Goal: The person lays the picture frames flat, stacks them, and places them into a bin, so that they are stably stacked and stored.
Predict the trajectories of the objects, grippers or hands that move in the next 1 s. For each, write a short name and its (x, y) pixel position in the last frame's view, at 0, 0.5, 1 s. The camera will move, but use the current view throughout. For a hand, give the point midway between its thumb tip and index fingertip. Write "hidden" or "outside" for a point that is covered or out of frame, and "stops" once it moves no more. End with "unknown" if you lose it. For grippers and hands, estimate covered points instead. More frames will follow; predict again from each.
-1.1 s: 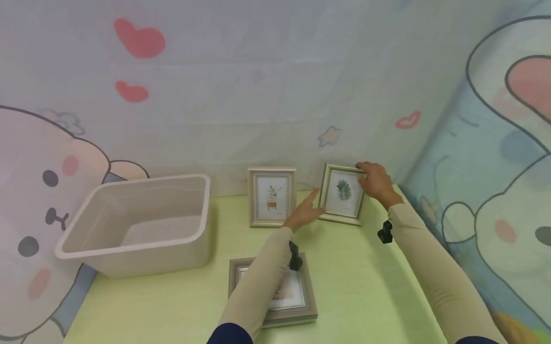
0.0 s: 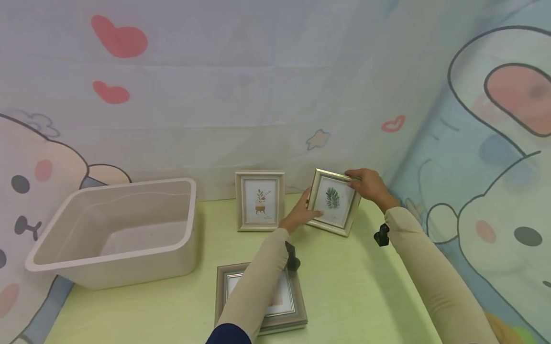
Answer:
right hand: (341, 177) (345, 180) (357, 188)

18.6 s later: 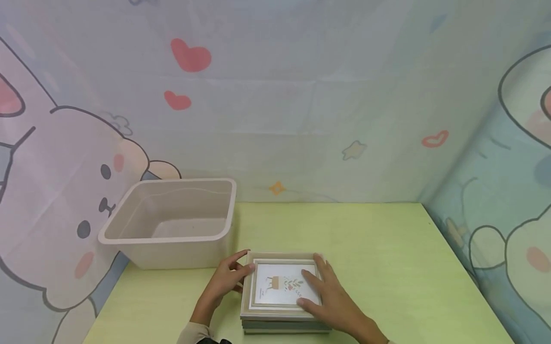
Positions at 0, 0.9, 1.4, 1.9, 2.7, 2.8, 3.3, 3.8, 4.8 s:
beige plastic bin: (173, 223) (173, 223) (173, 223) (173, 223) (183, 220) (187, 219) (218, 216) (239, 214) (268, 212)
left hand: (252, 252) (227, 249) (189, 238) (171, 234) (185, 234) (189, 233) (218, 232) (242, 228) (270, 224)

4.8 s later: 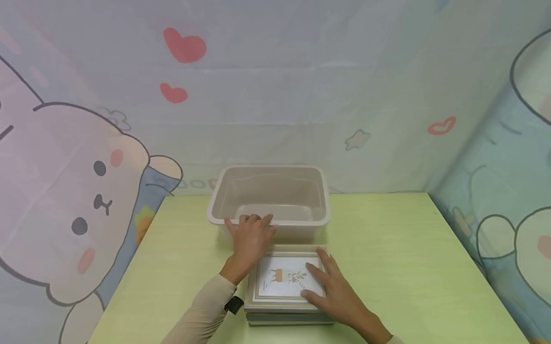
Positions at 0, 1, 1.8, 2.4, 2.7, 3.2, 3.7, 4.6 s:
beige plastic bin: (270, 206) (271, 206) (284, 205) (286, 205) (290, 204) (296, 205) stops
left hand: (272, 218) (243, 218) (256, 218) (254, 217) (257, 217) (261, 216) (244, 228) (252, 253)

